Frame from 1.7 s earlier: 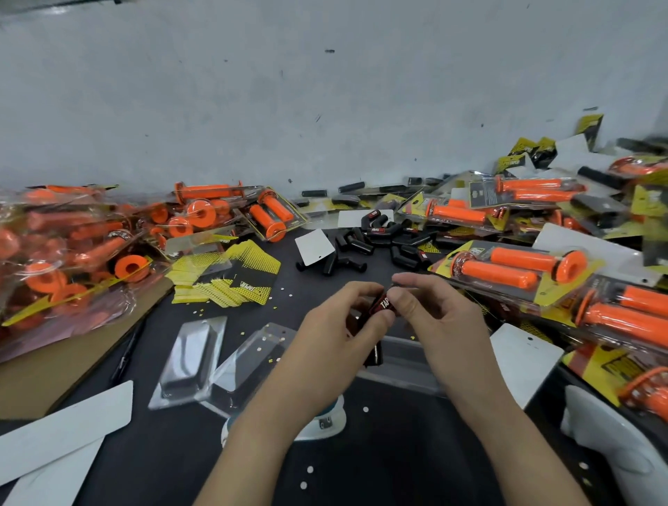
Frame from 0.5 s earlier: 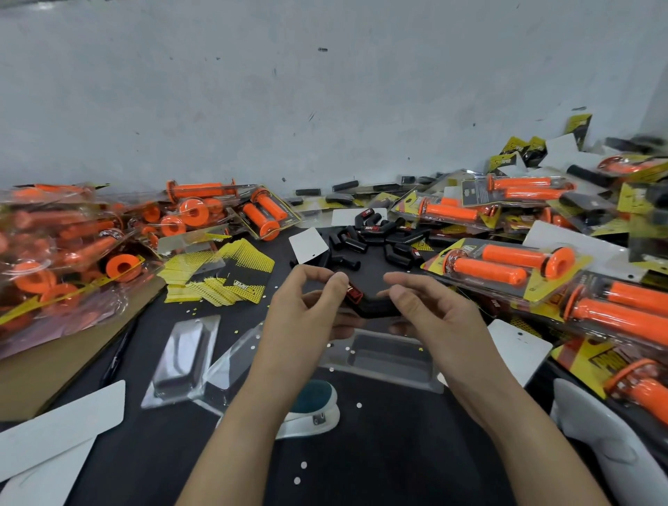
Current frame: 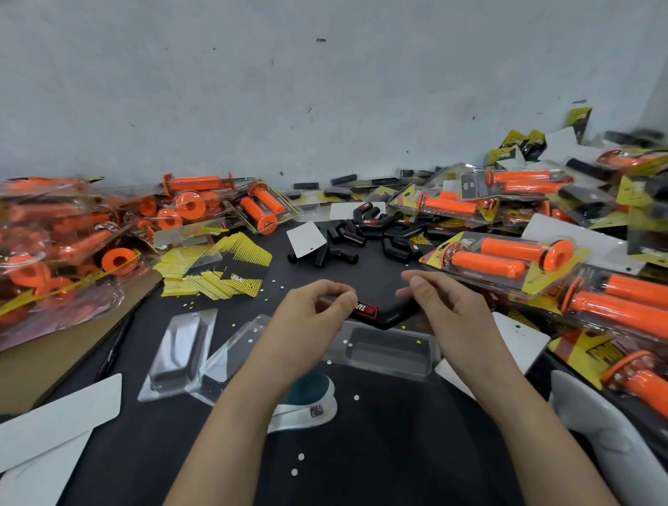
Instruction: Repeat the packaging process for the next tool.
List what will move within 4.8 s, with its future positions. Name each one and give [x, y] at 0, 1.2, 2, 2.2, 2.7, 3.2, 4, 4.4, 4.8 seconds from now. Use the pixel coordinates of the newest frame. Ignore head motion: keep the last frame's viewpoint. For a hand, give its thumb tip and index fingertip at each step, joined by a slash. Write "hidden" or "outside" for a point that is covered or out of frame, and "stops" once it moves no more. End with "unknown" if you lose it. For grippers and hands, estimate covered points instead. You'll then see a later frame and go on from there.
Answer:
black angled rubber sleeve: [381, 316] [386, 355] [371, 354] stops
clear plastic blister shell: [381, 351] [381, 351] [381, 351] [381, 351] [381, 351] [381, 351] [381, 351] [358, 343] [356, 344]
yellow-black backing card with white back: [306, 239] [306, 239] [306, 239] [311, 236] [346, 217] [347, 265] [294, 291] [294, 321] [277, 311]
left hand: [350, 291]/[358, 296] [359, 339]/[375, 326] [317, 269]/[309, 260] [307, 258]/[299, 246] [304, 212]/[308, 217] [290, 256]/[298, 270] [252, 281]/[249, 261] [246, 300]/[249, 281] [227, 296]/[228, 280]
right hand: [418, 277]/[402, 270] [427, 328]/[404, 313] [443, 293]/[422, 281] [451, 288]/[430, 275] [429, 271]/[426, 249] [391, 280]/[387, 274] [383, 304]/[379, 265] [361, 339]/[364, 317] [367, 338]/[365, 318]

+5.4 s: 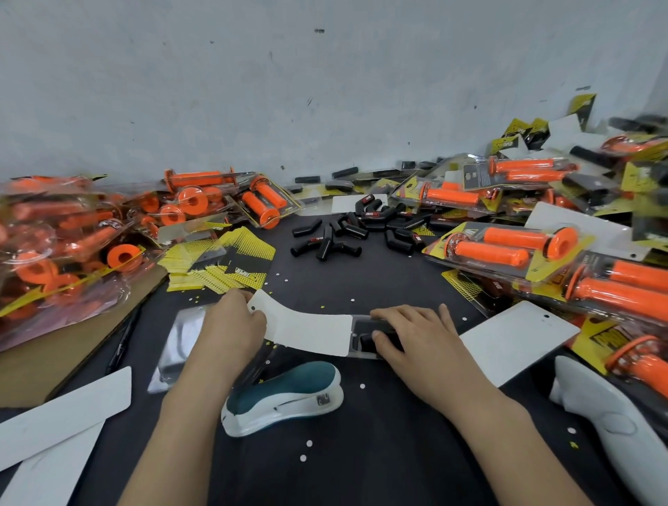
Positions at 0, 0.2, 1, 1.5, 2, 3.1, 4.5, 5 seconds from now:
black angled rubber sleeve: [367, 341] [367, 341] hidden hidden [386, 305] [380, 360] [372, 372] [373, 374]
clear plastic blister shell: [364, 337] [362, 337] hidden hidden [385, 303] [376, 371] [382, 394] [382, 394]
yellow-black backing card with white back: [301, 328] [295, 329] [352, 336] [366, 330] [385, 313] [380, 399] [381, 420] [381, 420]
teal and white stapler: [283, 398] [283, 398] [283, 398] [283, 398] [283, 398] [298, 391] [295, 398] [250, 409]
left hand: [250, 311]/[252, 301] [240, 312]/[239, 300] [308, 318]/[312, 333] [326, 322]/[329, 331] [313, 288]/[328, 293] [331, 298]/[335, 319] [324, 338]/[342, 338] unknown
right hand: [375, 327]/[370, 307] [375, 327]/[369, 307] [377, 322]/[364, 304] [384, 312]/[367, 288] [408, 292]/[388, 302] [403, 343]/[394, 324] [385, 316]/[376, 298] [279, 333]/[274, 359]

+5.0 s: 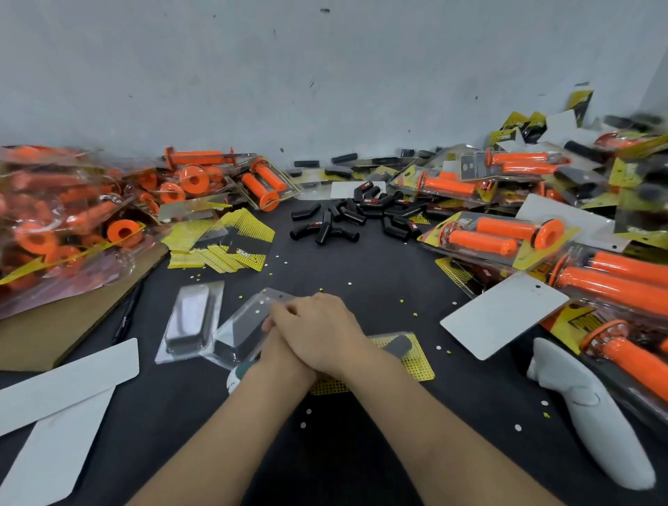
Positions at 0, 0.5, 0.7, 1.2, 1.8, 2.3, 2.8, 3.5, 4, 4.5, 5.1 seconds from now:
black angled rubber sleeve: [368, 347] [369, 349] [369, 349] [371, 384] hidden hidden hidden hidden hidden hidden hidden
clear plastic blister shell: [388, 347] [371, 350] [365, 350] [372, 387] [439, 263] hidden hidden hidden hidden hidden hidden
yellow-black backing card with white back: [388, 365] [388, 365] [349, 369] [365, 401] [442, 284] [408, 261] [474, 251] outside hidden hidden hidden
teal and white stapler: [250, 373] [295, 369] [298, 358] stops
right hand: [281, 304]/[274, 329] [330, 300]/[322, 273] [356, 339]/[353, 313] [375, 414]/[359, 353] [454, 262]/[419, 274] [449, 256]/[428, 266] [508, 235]/[481, 244] outside outside/[661, 203] [356, 253]/[344, 245] [336, 270]/[330, 267]

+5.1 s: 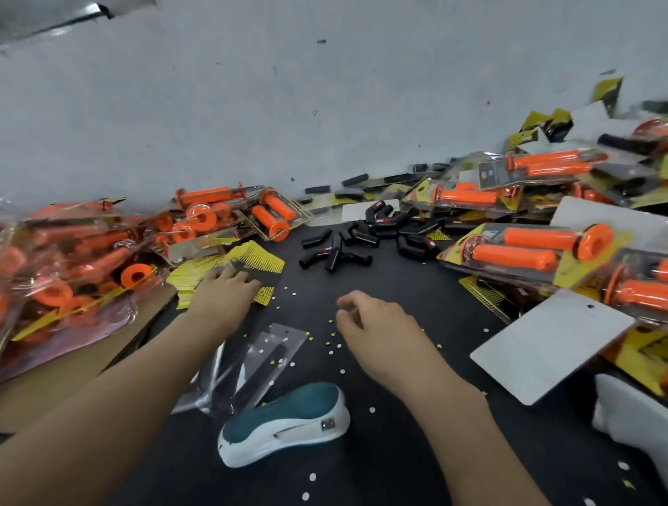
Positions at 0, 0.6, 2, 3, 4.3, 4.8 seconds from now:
clear plastic blister shell: [261, 367] [261, 367] [385, 364] [390, 361] stops
black angled rubber sleeve: [334, 254] [334, 254] [335, 249] [373, 285] [379, 305] [390, 277]
left hand: [244, 294]/[259, 277] [253, 289]/[254, 278] [339, 263]/[322, 257] [371, 284]/[377, 268] [367, 293]/[391, 286] [357, 269]/[371, 256]
right hand: [340, 309]/[336, 304] [341, 313]/[336, 310] [418, 320]/[397, 307] [379, 274]/[374, 247] [400, 271]/[382, 265] [384, 273]/[373, 252]

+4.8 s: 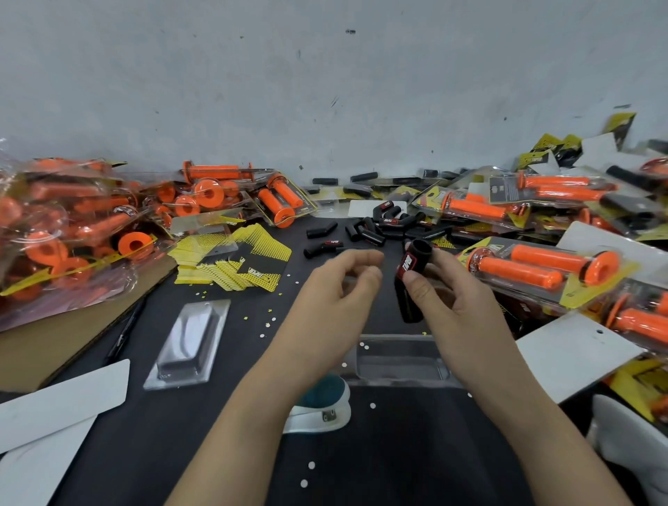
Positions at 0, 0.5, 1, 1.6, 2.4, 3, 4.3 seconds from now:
clear plastic blister shell: [399, 361] [399, 361] [399, 361] [399, 361] [399, 361] [380, 358] [383, 357]
black angled rubber sleeve: [409, 278] [402, 321] [398, 363] [398, 363] [398, 363] [398, 363] hidden
yellow-black backing card with white back: hidden hidden hidden [267, 239] [341, 257] [301, 322] [326, 339]
left hand: [379, 265]/[394, 254] [377, 306]/[376, 299] [352, 302]/[348, 294] [279, 259]/[278, 263] [294, 226]/[300, 232] [245, 279]/[248, 307] [274, 292]/[274, 306]
right hand: [406, 273]/[397, 251] [425, 280]/[417, 242] [410, 302]/[398, 281] [424, 296]/[409, 276] [426, 259]/[414, 244] [388, 318]/[373, 304] [380, 338]/[370, 317]

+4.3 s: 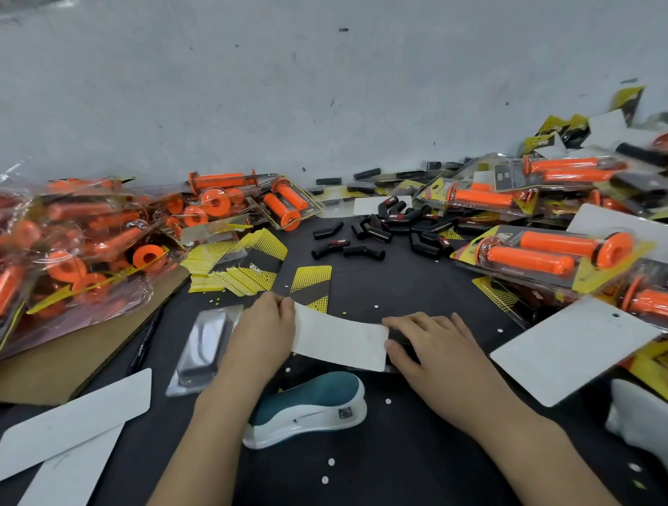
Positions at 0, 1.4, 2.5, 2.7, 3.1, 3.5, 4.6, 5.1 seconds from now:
teal and white stapler: [305, 409] [305, 409] [316, 410] [311, 408] [316, 405] [327, 401] [328, 405] [323, 422]
clear plastic blister shell: [395, 353] [392, 272] [406, 378] [397, 375] [395, 375] [396, 377] [386, 396] hidden
yellow-black backing card with white back: [338, 338] [380, 293] [412, 417] [400, 413] [397, 417] [398, 419] [374, 465] [374, 465]
left hand: [285, 294]/[286, 308] [328, 296]/[322, 298] [331, 317]/[336, 326] [336, 318]/[339, 336] [340, 320]/[351, 344] [341, 339]/[353, 354] [349, 360]/[349, 348] unknown
right hand: [391, 334]/[380, 314] [439, 273]/[451, 262] [432, 366]/[414, 371] [419, 367]/[400, 370] [417, 366]/[404, 363] [417, 372]/[403, 368] [339, 320]/[328, 304] [271, 336]/[280, 358]

